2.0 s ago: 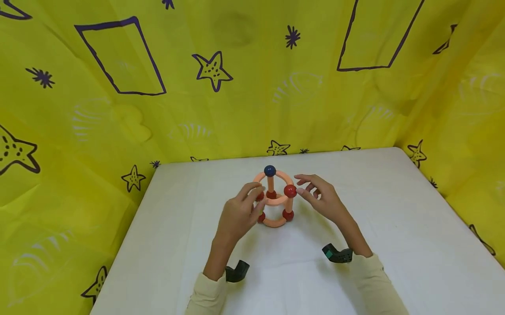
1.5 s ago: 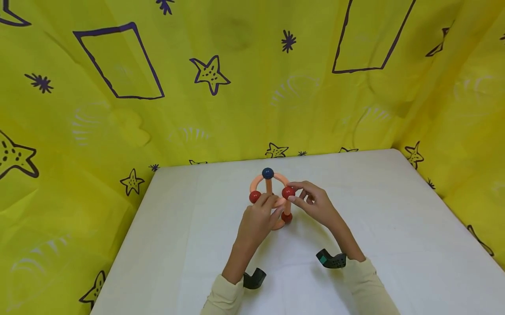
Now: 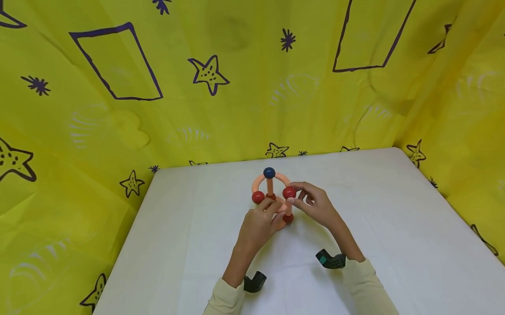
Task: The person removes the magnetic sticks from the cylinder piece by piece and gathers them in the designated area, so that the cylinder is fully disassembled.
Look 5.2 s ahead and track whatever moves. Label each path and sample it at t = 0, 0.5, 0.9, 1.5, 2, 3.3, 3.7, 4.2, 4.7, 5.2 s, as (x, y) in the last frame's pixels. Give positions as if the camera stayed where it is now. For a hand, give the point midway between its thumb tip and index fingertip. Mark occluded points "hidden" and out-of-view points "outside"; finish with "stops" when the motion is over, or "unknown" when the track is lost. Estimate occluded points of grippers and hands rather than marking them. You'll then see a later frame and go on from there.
curved peach magnetic stick: (279, 208) (277, 215) (272, 213) (264, 209) (265, 210) (272, 212) (280, 213) (285, 209) stops
red magnetic ball: (258, 197) (258, 197) (256, 195) (259, 197) (258, 197) (265, 202) (272, 205) (277, 202) stops
straight lime-green magnetic stick: hidden hidden hidden hidden hidden (264, 217) (272, 220) (276, 218) stops
left hand: (287, 211) (284, 211) (278, 205) (265, 197) (266, 197) (272, 204) (278, 209) (283, 205) stops
right hand: (293, 193) (292, 194) (293, 195) (297, 189) (294, 209) (290, 216) (288, 208) (288, 201) (301, 201) (293, 207)

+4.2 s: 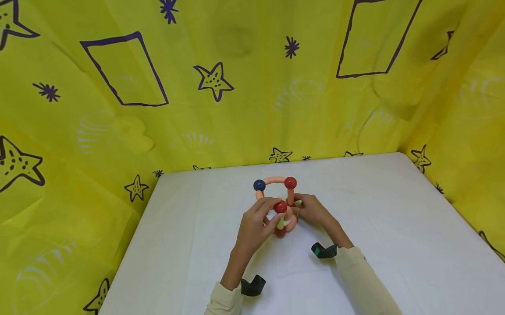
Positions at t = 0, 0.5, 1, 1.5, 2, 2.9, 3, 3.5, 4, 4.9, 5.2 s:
curved peach magnetic stick: (289, 214) (288, 213) (289, 214) (290, 215) (291, 218) (299, 221) (300, 221) (302, 219) (307, 216) (327, 212) (328, 212)
right hand: (292, 206) (305, 206) (297, 212) (293, 214) (290, 215) (291, 212) (292, 212) (295, 211) (305, 208) (328, 204) (330, 205)

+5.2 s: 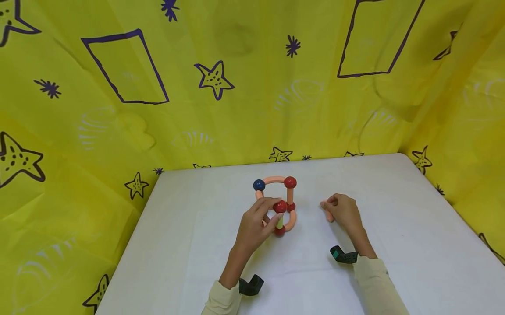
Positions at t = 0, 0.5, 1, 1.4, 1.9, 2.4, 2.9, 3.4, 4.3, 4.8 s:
right hand: (329, 205) (331, 205) (332, 201) (312, 204) (288, 215) (285, 219) (285, 216) (279, 218) (282, 222) (286, 204)

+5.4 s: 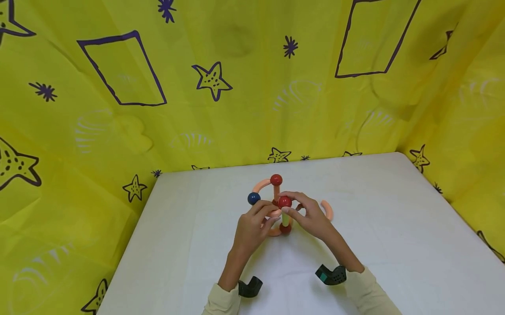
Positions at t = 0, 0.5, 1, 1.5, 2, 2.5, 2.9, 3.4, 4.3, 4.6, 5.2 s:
red magnetic ball: (285, 202) (285, 202) (284, 203) (285, 203) (285, 204) (285, 204) (287, 205) (286, 205) (296, 194) (302, 190) (300, 173)
left hand: (282, 215) (282, 216) (277, 220) (282, 218) (288, 218) (289, 217) (292, 218) stops
right hand: (285, 203) (285, 204) (284, 204) (286, 204) (287, 207) (287, 208) (288, 208) (287, 209) (298, 196) (303, 190) (303, 174)

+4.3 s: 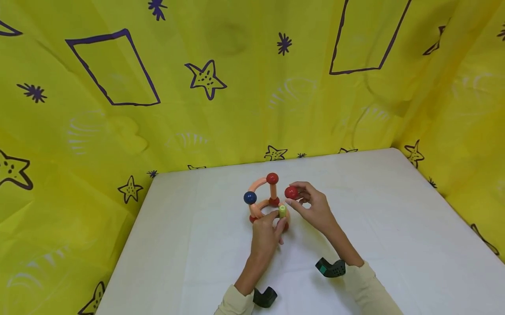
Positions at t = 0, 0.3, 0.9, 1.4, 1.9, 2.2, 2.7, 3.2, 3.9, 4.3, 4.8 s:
red magnetic ball: (291, 192) (297, 188) (296, 171) (291, 169) stops
right hand: (294, 194) (300, 188) (299, 171) (294, 171) (292, 169) (292, 169) (292, 169) (298, 165) (286, 193) (282, 214) (285, 215)

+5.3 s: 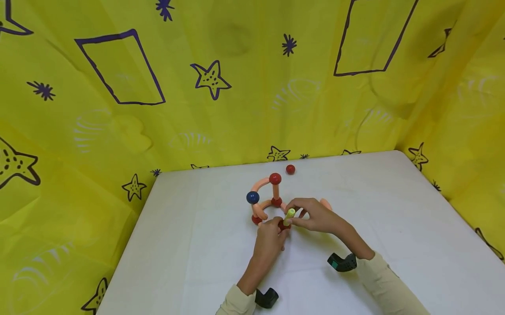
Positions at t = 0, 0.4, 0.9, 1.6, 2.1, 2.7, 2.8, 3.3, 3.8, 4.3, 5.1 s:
straight lime-green magnetic stick: (290, 217) (293, 215) (293, 214) (294, 213) (295, 211) (298, 205) (299, 205) (310, 200) (329, 196) (357, 202) (366, 205)
right hand: (291, 219) (294, 219) (294, 222) (294, 220) (294, 217) (299, 207) (300, 205) (311, 199) (333, 197) (361, 199) (370, 206)

